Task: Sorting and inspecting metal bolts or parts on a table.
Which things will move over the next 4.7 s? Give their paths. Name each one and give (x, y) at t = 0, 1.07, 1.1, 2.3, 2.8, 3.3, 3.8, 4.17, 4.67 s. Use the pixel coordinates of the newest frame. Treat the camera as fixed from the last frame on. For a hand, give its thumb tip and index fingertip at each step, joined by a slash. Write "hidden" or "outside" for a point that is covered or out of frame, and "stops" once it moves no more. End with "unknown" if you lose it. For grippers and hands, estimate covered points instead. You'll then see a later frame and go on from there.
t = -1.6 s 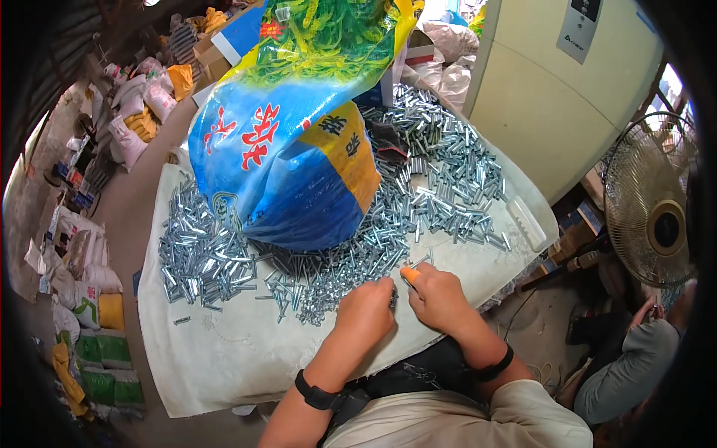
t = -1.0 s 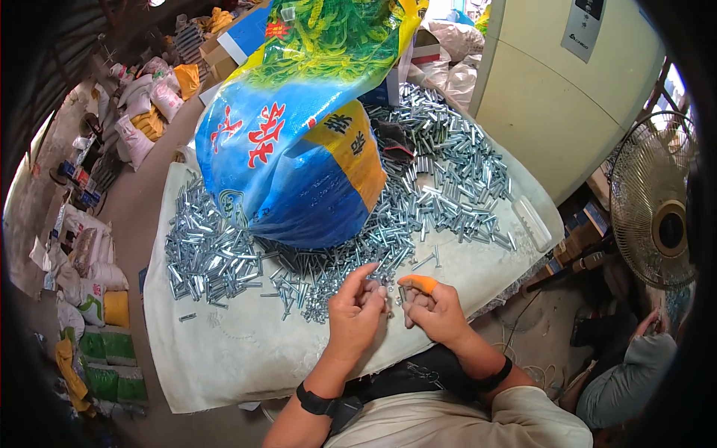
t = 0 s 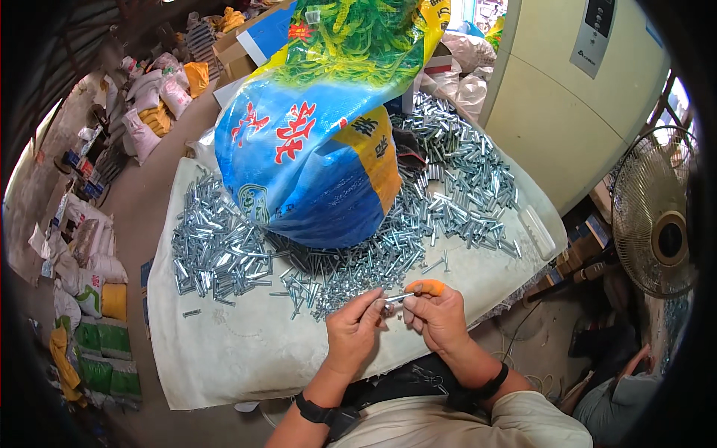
silver metal sleeve: (402, 297) hidden hidden (395, 306) (399, 306) (390, 299) (380, 292) hidden hidden
left hand: (380, 304)/(381, 291) (375, 299)/(377, 289) (375, 300)/(377, 290) (383, 315)/(386, 310) (388, 317)/(389, 311) (356, 287)/(357, 279) (374, 301)/(374, 289) (333, 275)/(332, 261) (399, 331)/(404, 313)
right hand: (408, 302)/(407, 288) (409, 316)/(408, 307) (409, 317)/(409, 309) (407, 301)/(401, 281) (405, 293)/(403, 278) (394, 308)/(383, 269) (389, 308)/(379, 273) (416, 287)/(412, 272) (467, 257)/(464, 247)

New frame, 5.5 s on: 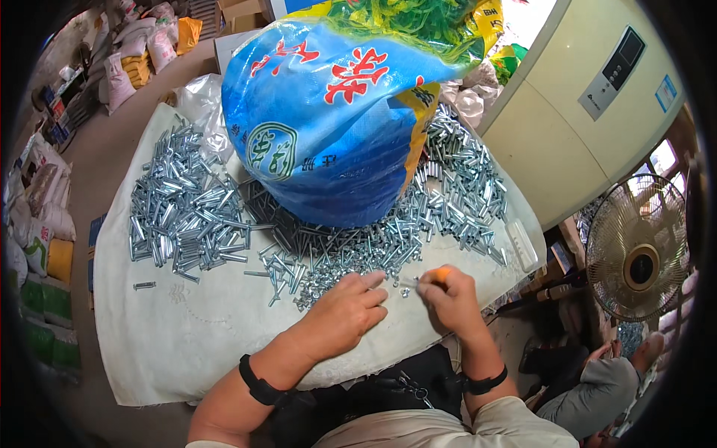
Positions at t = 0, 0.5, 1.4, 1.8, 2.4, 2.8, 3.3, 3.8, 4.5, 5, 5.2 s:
silver threaded bolt: hidden hidden (361, 289) (368, 277) (386, 295) (381, 291) (378, 290) (381, 293) (373, 284) stops
silver metal sleeve: hidden hidden hidden hidden (404, 268) (401, 275) (400, 279) (384, 293) (370, 286) stops
left hand: (372, 320)/(381, 314) (364, 292)/(364, 284) (357, 278)/(361, 272) (360, 287)/(365, 280) (376, 303)/(382, 301) (371, 299)/(377, 297) (371, 298)/(375, 300) (379, 305)/(383, 294) (370, 294)/(371, 283) (375, 300)/(373, 294) (369, 295)/(370, 291)
right hand: (420, 289)/(423, 285) (408, 277)/(409, 272) (455, 245)/(453, 238) (429, 241)/(430, 236) (407, 282)/(408, 255) (406, 277)/(411, 262) (410, 280)/(412, 268) (390, 295)/(387, 288) (401, 287)/(400, 281) (397, 285)/(392, 275) (393, 287)/(386, 277)

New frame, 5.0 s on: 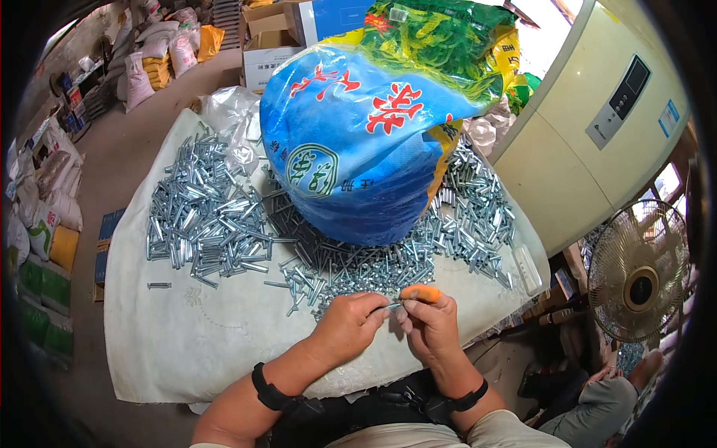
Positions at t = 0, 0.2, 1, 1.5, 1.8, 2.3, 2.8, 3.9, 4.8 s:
silver threaded bolt: (392, 306) (387, 305) (389, 298) (390, 292) (251, 231) hidden hidden hidden hidden
silver metal sleeve: (390, 306) (385, 307) (388, 298) (390, 292) (251, 231) hidden hidden hidden hidden
silver threaded bolt: hidden hidden hidden hidden hidden hidden hidden (382, 311) (385, 297)
silver metal sleeve: hidden hidden hidden hidden hidden hidden (450, 249) (395, 310) (382, 297)
left hand: (388, 315)/(386, 310) (382, 311)/(383, 307) (367, 288)/(370, 282) (386, 305)/(387, 296) (292, 249)/(293, 234) (372, 322)/(372, 321) (353, 312)/(358, 311) (385, 314)/(390, 301) (377, 305)/(374, 297)
right hand: (408, 303)/(405, 293) (405, 304)/(399, 294) (400, 317)/(392, 285) (403, 314)/(392, 285) (410, 304)/(411, 283) (454, 275)/(451, 268) (444, 257)/(450, 250) (408, 310)/(407, 303) (401, 304)/(402, 299)

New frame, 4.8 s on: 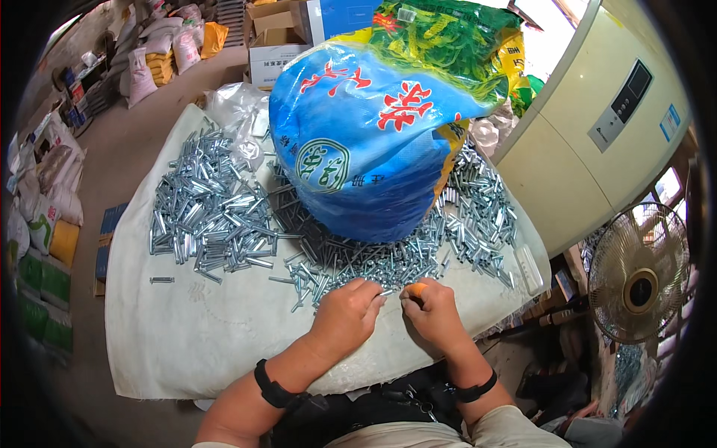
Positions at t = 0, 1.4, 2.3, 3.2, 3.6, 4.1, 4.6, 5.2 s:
silver metal sleeve: (387, 293) (395, 300) (410, 293) hidden hidden hidden hidden hidden
left hand: (381, 302)/(379, 294) (386, 308)/(385, 299) (384, 309)/(386, 302) (383, 313)/(384, 302) (380, 309)/(384, 300) (333, 268)/(342, 256) (345, 285)/(345, 279) (319, 269)/(326, 262)
right hand: (405, 301)/(405, 297) (407, 301)/(406, 283) (419, 296)/(418, 284) (558, 258)/(551, 254) (426, 287)/(423, 278) (410, 294)/(411, 282) (406, 294)/(407, 287) (415, 292)/(415, 285)

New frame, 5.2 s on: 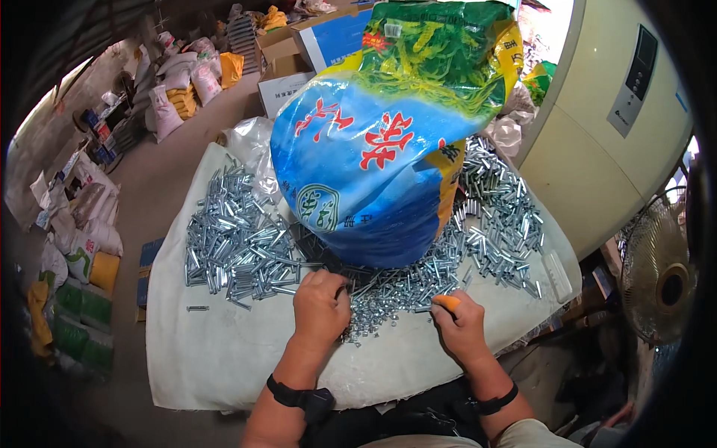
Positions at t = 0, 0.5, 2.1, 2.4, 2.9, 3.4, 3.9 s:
handful of silver bolts: hidden hidden (323, 283) (318, 268) (302, 265) (299, 264) (295, 252)
left hand: (340, 291)/(346, 285) (345, 286)/(349, 279) (325, 287)/(322, 283) (330, 284)/(335, 273) (308, 281)/(305, 275) (308, 276)/(309, 270) (305, 273)/(304, 263)

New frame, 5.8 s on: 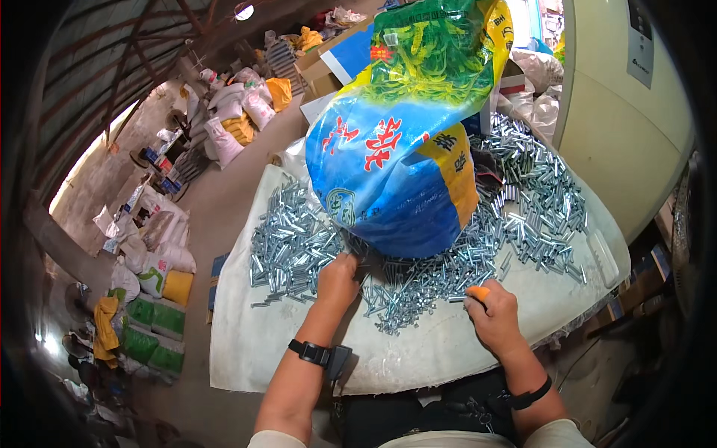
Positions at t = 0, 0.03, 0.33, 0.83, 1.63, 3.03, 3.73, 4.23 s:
handful of silver bolts: (350, 255) (350, 256) (301, 277) hidden hidden hidden hidden hidden
left hand: (352, 274)/(357, 262) (351, 276)/(355, 264) (303, 280)/(304, 276) (362, 283)/(358, 279) (381, 277)/(380, 267) (278, 306)/(276, 306) (342, 235)/(341, 224) (336, 263)/(334, 253)

